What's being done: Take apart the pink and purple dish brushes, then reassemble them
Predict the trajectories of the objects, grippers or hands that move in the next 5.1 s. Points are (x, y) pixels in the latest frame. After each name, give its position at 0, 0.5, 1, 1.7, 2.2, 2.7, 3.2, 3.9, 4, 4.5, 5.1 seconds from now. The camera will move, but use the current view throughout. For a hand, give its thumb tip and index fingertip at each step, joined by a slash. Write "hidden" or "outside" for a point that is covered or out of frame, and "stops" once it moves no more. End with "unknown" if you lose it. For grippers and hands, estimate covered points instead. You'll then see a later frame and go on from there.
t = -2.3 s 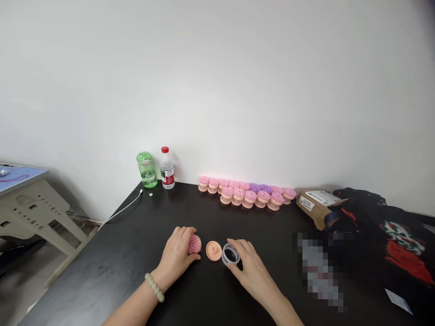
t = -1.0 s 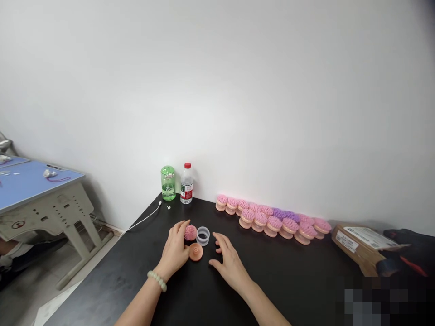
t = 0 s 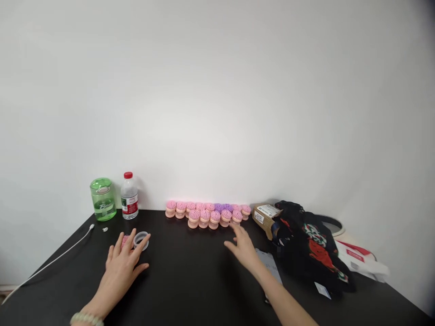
pink bristle brush head: (237, 216) (236, 217) (183, 281) (168, 291) (167, 292) (167, 290) (168, 292) (164, 292) (164, 291) (165, 291) (161, 287)
peach round brush cap: (235, 225) (234, 226) (168, 297) (190, 288) (190, 288) (189, 290) (190, 290) (185, 299) (186, 299) (187, 292) (188, 299)
clear plastic brush body: (235, 222) (235, 223) (172, 292) (183, 290) (182, 290) (182, 290) (182, 292) (177, 298) (178, 296) (180, 293) (174, 293)
left hand: (140, 257)/(148, 237) (172, 285)/(178, 256) (179, 298)/(179, 269) (181, 307)/(177, 279) (182, 301)/(175, 286) (181, 297)/(175, 286) (181, 298)/(175, 284) (178, 293)/(174, 289) (179, 291)/(174, 289) (178, 296)/(174, 286) (173, 279)/(169, 288)
right hand: (228, 241)/(226, 223) (232, 212)/(236, 208) (182, 294)/(186, 267) (184, 296)/(185, 277) (185, 298)/(185, 279) (186, 297)/(182, 280) (186, 298)/(183, 283) (181, 310)/(181, 285) (182, 311)/(182, 283) (184, 301)/(182, 280) (190, 304)/(185, 291)

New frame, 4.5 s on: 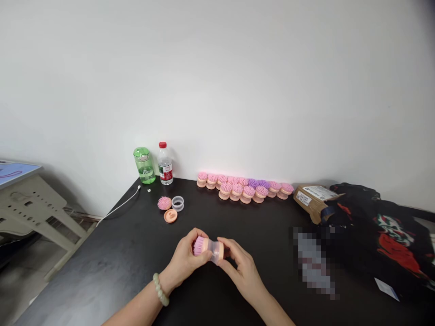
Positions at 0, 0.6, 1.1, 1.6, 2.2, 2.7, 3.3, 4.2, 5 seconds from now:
pink bristle brush head: (201, 246) (197, 242) (195, 239) (205, 252) (188, 233) (153, 225) (142, 222) (143, 222) (147, 209)
peach round brush cap: (220, 251) (221, 256) (219, 251) (218, 252) (218, 253) (218, 253) (218, 253) (181, 241) (163, 234)
clear plastic brush body: (213, 250) (208, 249) (207, 245) (218, 257) (228, 242) (216, 243) (156, 232) (154, 230) (149, 228)
left hand: (212, 252)/(208, 243) (207, 238)/(203, 244) (205, 234)/(202, 239) (215, 261)/(209, 248) (196, 235)/(193, 228) (153, 234)/(160, 218) (144, 230)/(147, 214) (158, 242)/(153, 208) (153, 221)/(149, 202)
right hand: (218, 257)/(216, 241) (223, 260)/(219, 250) (224, 262)/(224, 256) (216, 259)/(211, 243) (230, 246)/(231, 229) (219, 247)/(219, 236) (167, 237)/(160, 225) (185, 247)/(178, 234) (238, 214)/(236, 200)

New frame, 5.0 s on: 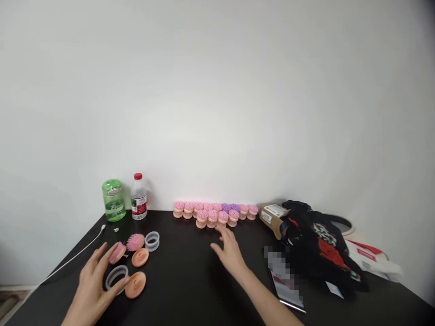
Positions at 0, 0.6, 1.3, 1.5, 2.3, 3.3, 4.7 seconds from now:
pink bristle brush head: (234, 215) (234, 220) (200, 287) (201, 289) (202, 297) (202, 296) (205, 286)
peach round brush cap: (232, 223) (231, 227) hidden hidden hidden hidden outside
clear plastic brush body: (232, 220) (232, 225) (188, 296) (191, 297) (191, 303) (192, 302) (176, 283)
left hand: (122, 269)/(118, 245) (127, 268)/(123, 248) (195, 297)/(196, 284) (192, 298)/(198, 287) (192, 305)/(194, 291) (194, 302)/(197, 293) (178, 295)/(178, 264)
right hand: (216, 243)/(214, 227) (230, 219)/(232, 216) (194, 300)/(195, 273) (194, 298)/(193, 281) (197, 312)/(193, 283) (197, 309)/(194, 285) (204, 298)/(202, 270)

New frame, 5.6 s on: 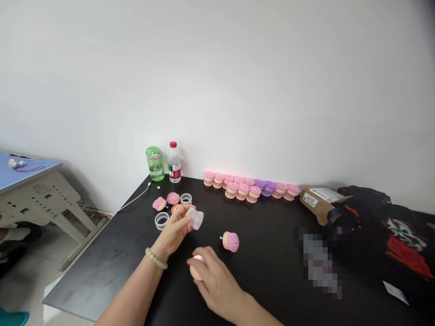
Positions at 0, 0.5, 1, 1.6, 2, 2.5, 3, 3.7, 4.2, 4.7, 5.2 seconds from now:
pink bristle brush head: (230, 242) (230, 242) (224, 240) (192, 214) stops
peach round brush cap: (197, 267) (228, 278) (235, 249) (217, 237) (206, 230) (190, 228) stops
clear plastic brush body: (194, 218) (201, 240) (202, 243) (183, 220) hidden hidden hidden (179, 216) stops
pink bristle brush head: (254, 191) (254, 191) (254, 191) (254, 191) (254, 191) (254, 191) (254, 190) (232, 235) (231, 246) stops
peach round brush cap: (251, 199) (251, 199) (251, 199) (251, 199) (251, 199) (251, 199) (249, 198) (220, 242) hidden hidden hidden
clear plastic brush body: (252, 197) (252, 197) (252, 197) (252, 197) (252, 197) (252, 197) (251, 196) (223, 240) (218, 247) stops
left hand: (194, 216)/(194, 209) (204, 246)/(209, 232) (202, 254)/(213, 234) (179, 225)/(189, 212) (189, 235)/(193, 211) (185, 224)/(193, 208) (194, 230)/(204, 216) (217, 243)/(217, 222) (225, 252)/(223, 240) stops
right hand: (199, 277)/(188, 267) (221, 279)/(217, 270) (230, 247)/(224, 227) (194, 225)/(191, 205) (209, 239)/(203, 219) (214, 220)/(216, 206) (248, 191)/(253, 185) (226, 245)/(232, 219) (225, 255)/(226, 234) (227, 259)/(223, 242) (228, 260)/(224, 240)

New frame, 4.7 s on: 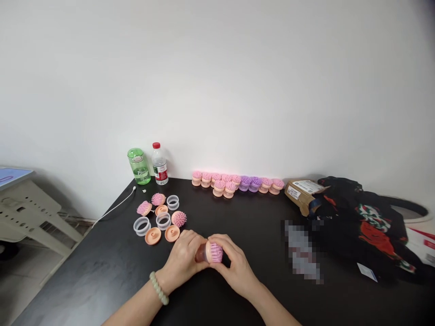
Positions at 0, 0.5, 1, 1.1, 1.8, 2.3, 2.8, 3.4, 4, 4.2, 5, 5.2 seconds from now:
pink bristle brush head: (214, 253) (215, 250) (215, 250) (215, 250) (215, 251) (215, 250) (216, 251) (220, 248) (225, 235) stops
peach round brush cap: hidden hidden hidden hidden hidden hidden hidden hidden (202, 239) (212, 248) (216, 251) (230, 243)
clear plastic brush body: (203, 254) (204, 252) (204, 252) (204, 252) (205, 253) (205, 253) (206, 254) (207, 249) (193, 237) (202, 244) (205, 247) (196, 237)
left hand: (211, 255)/(207, 246) (211, 255)/(209, 244) (212, 255)/(210, 245) (211, 255)/(210, 245) (211, 256)/(211, 245) (211, 256)/(210, 245) (212, 258)/(210, 246) (210, 255)/(210, 237) (201, 239)/(197, 228) (209, 258)/(203, 234) (213, 257)/(205, 241) (196, 233)/(192, 235)
right hand: (213, 260)/(208, 243) (215, 260)/(210, 241) (214, 264)/(210, 236) (213, 263)/(210, 236) (213, 264)/(211, 236) (215, 262)/(210, 241) (216, 266)/(211, 238) (219, 259)/(214, 239) (223, 244)/(224, 224) (213, 259)/(217, 231) (210, 264)/(211, 236) (222, 251)/(222, 235)

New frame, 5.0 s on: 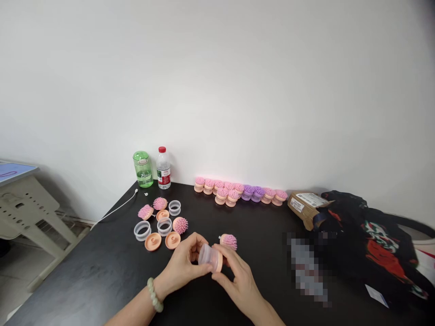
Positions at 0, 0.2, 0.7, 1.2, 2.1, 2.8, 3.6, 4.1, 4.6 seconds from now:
pink bristle brush head: (180, 225) (180, 225) (180, 225) (180, 225) (169, 224) (158, 224) stops
pink bristle brush head: (228, 242) (228, 242) (228, 242) (228, 242) (205, 219) (193, 222) (193, 222) (191, 214) (191, 215)
peach round brush cap: (218, 262) (234, 255) (222, 265) (209, 272) (197, 231) (192, 231) (185, 230) stops
clear plastic brush body: (207, 257) (199, 246) (199, 254) (197, 254) hidden (172, 226) stops
pink dish brush: (232, 197) (232, 197) (232, 197) (232, 197) (232, 197) (232, 197) (232, 209) (232, 234) (224, 251)
left hand: (215, 269)/(208, 251) (199, 242)/(194, 243) (197, 266)/(208, 243) (191, 266)/(207, 243) (192, 228)/(195, 225) (190, 251)/(206, 238) (205, 265)/(218, 254) (197, 231)/(205, 230) (220, 256)/(220, 247)
right hand: (211, 276)/(214, 246) (225, 262)/(225, 245) (222, 276)/(222, 262) (226, 269)/(221, 242) (202, 237)/(198, 214) (205, 224)/(207, 205) (230, 208)/(237, 198) (231, 233)/(238, 218) (222, 256)/(226, 230)

